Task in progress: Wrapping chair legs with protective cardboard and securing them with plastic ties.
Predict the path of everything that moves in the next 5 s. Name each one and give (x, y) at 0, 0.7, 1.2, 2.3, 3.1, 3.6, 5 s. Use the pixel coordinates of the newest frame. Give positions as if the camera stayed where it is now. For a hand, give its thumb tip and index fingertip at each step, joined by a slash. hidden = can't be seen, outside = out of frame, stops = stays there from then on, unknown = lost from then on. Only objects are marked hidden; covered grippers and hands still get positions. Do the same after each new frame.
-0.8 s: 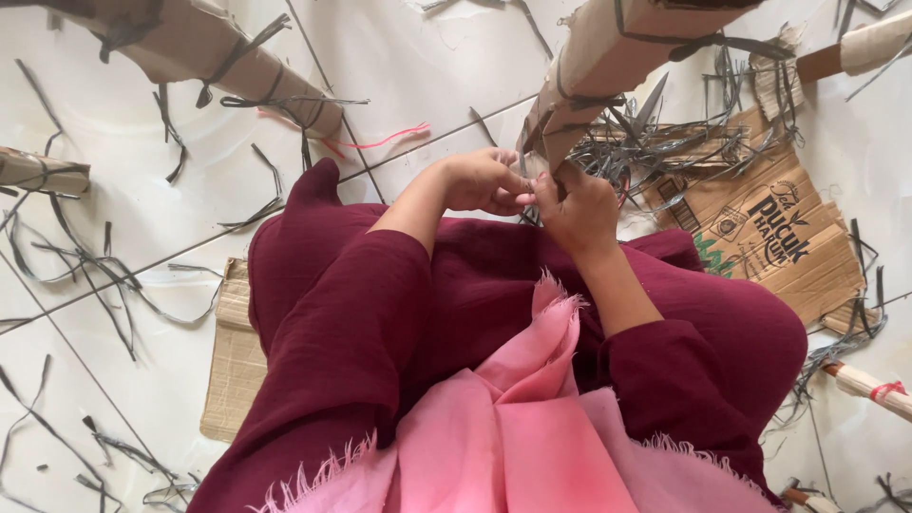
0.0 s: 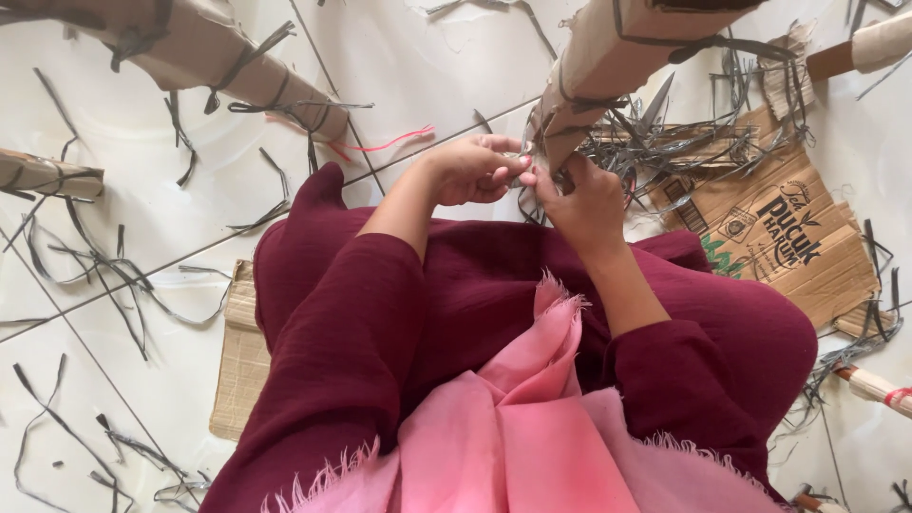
dark gray plastic tie: (524, 161) (513, 173) (521, 188) (557, 179) (550, 169) (547, 179) (550, 171)
left hand: (526, 162)/(527, 149) (513, 186)/(510, 171) (500, 197)/(504, 206) (547, 178)/(559, 182) (533, 155)/(528, 150) (538, 168)/(541, 169) (525, 157)/(532, 176)
right hand: (536, 172)/(562, 181) (514, 163)/(540, 162) (526, 157)/(534, 158) (574, 168)/(562, 169) (560, 178)/(561, 181) (559, 188)/(552, 178) (572, 186)/(562, 178)

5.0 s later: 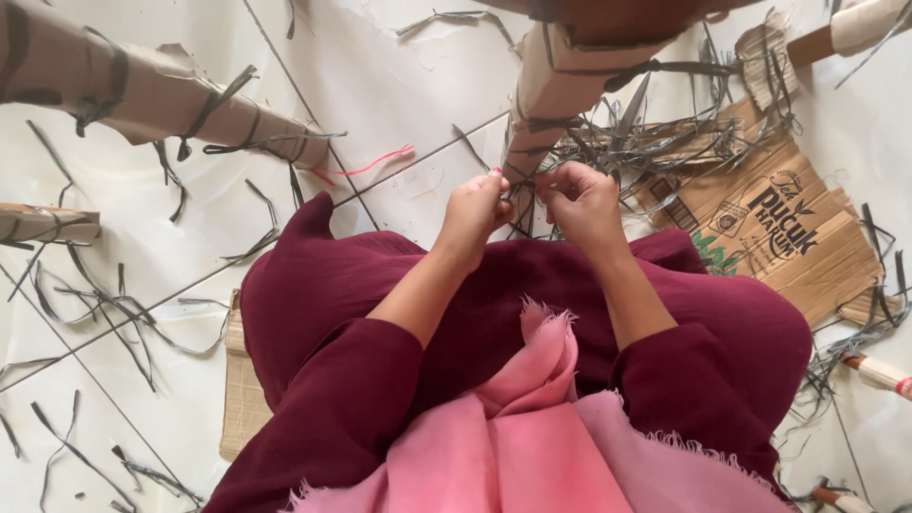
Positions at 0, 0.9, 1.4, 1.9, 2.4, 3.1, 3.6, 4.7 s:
dark gray plastic tie: (524, 182) (541, 177) (559, 160) (553, 167) (553, 161) (538, 168) (546, 166) (533, 166)
left hand: (499, 171)/(509, 188) (524, 206)/(527, 212) (543, 171)/(556, 174) (541, 157)/(556, 169) (537, 162)/(549, 171) (540, 156)/(540, 164) (529, 190)/(541, 155) (525, 171)/(488, 147)
right hand: (546, 196)/(535, 189) (560, 142)/(550, 148) (565, 158)/(556, 153) (559, 185)/(563, 184) (563, 168)/(560, 159) (540, 180)/(545, 163) (558, 147)/(547, 160) (537, 177)/(535, 172)

